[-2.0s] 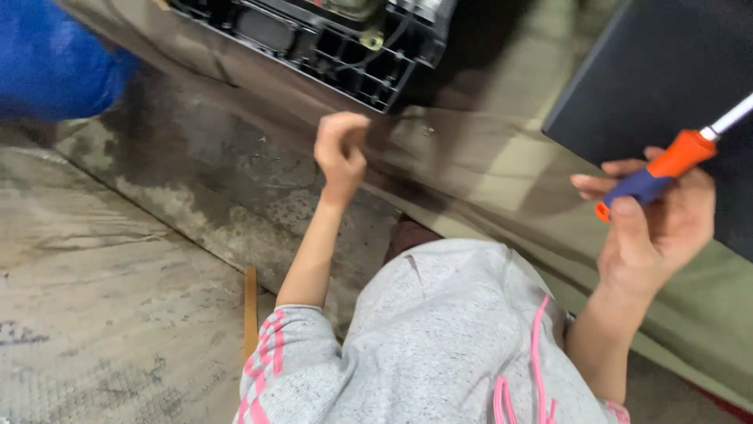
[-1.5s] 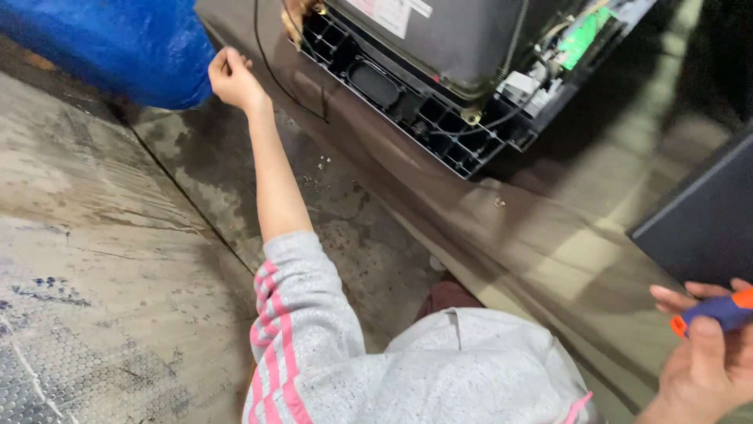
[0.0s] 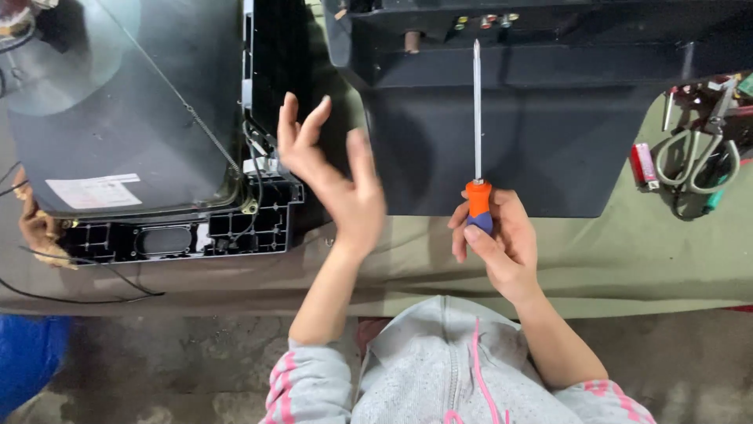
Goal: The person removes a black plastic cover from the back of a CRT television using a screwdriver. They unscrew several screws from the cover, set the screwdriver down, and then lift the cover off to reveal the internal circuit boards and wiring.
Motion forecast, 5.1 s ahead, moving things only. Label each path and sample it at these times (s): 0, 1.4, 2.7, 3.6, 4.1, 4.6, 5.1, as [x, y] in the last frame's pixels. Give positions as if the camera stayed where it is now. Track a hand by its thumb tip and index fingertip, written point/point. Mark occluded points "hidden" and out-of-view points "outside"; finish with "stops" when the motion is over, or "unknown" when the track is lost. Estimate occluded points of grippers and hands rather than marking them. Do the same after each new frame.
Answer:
orange and blue screwdriver: [478, 174] [486, 157] [480, 223] [494, 193] [474, 200] [468, 202] [470, 208]
left hand: [348, 135]/[321, 108] [408, 110]/[342, 82] [400, 129]/[331, 97] [516, 161]/[490, 143] [486, 151]/[492, 140] [471, 152]/[494, 136] [488, 175]/[494, 163]
right hand: [469, 230]/[468, 200] [487, 200]/[470, 184] [487, 252]/[438, 234] [496, 246]/[493, 199] [487, 301]/[441, 254] [476, 310]/[436, 262] [467, 312]/[457, 249]

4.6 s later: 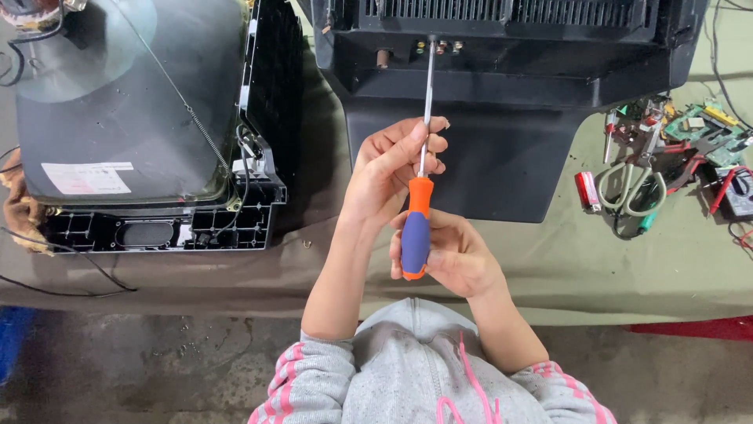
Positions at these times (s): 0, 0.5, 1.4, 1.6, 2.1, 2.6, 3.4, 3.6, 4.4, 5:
left hand: [422, 129]/[442, 122] [435, 147]/[441, 142] [415, 140]/[447, 138] [424, 160]/[453, 141] [422, 195]/[440, 159] [401, 186]/[443, 156] [415, 196]/[443, 166] [408, 197]/[446, 160] [425, 192]/[422, 148] [419, 202]/[437, 154]
right hand: [426, 263]/[396, 225] [419, 266]/[414, 218] [416, 261]/[390, 239] [422, 268]/[404, 238] [414, 247]/[408, 223] [421, 258]/[396, 240] [409, 247]/[395, 233] [416, 246]/[391, 237] [413, 248]/[407, 232] [431, 267]/[407, 233]

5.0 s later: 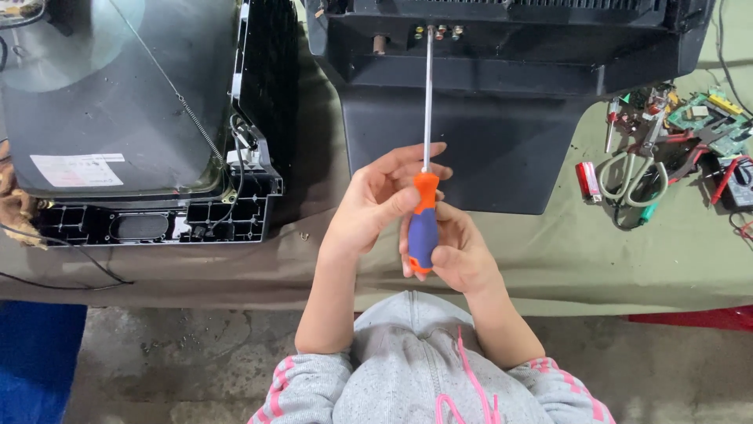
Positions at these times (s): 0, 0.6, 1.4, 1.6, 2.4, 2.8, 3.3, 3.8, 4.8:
orange and blue screwdriver: [426, 165] [425, 161] [418, 161] [418, 161] [472, 171] [507, 151] [511, 152] [512, 151] [498, 157]
small dark screw: hidden hidden hidden hidden [432, 30] [434, 33] [440, 30] [445, 73] [358, 180]
left hand: [419, 196]/[438, 146] [421, 182]/[440, 146] [400, 135]/[420, 104] [403, 107]/[432, 78] [420, 70]/[412, 56] [430, 44]/[424, 36] [435, 43]/[429, 40] [436, 84]/[431, 79] [350, 180]/[349, 182]
right hand: [432, 262]/[407, 227] [434, 233]/[399, 221] [406, 243]/[398, 216] [406, 238]/[402, 219] [423, 236]/[434, 213] [449, 206]/[463, 185] [454, 206]/[465, 190] [455, 208]/[466, 187] [444, 206]/[454, 186]

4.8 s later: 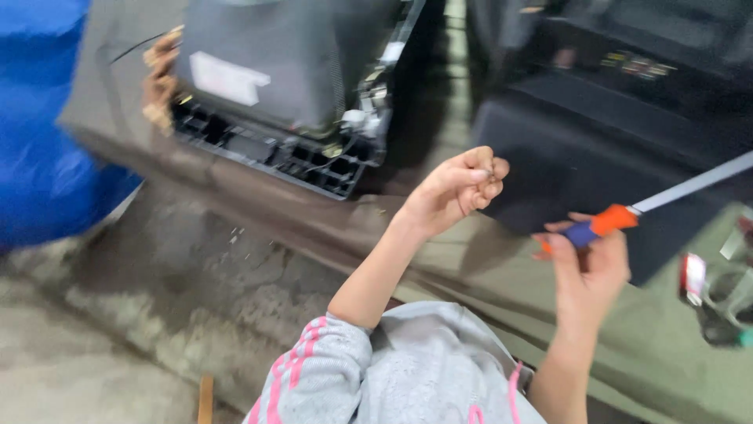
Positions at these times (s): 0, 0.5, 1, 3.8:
orange and blue screwdriver: [641, 207] [574, 231] hidden [670, 196]
left hand: [483, 173]/[477, 175] [237, 173]/[233, 164] [104, 130]/[107, 132] [665, 71]/outside
right hand: [556, 234]/[575, 219] [553, 228]/[568, 213] [579, 216]/[571, 209] [585, 224]/[599, 209]

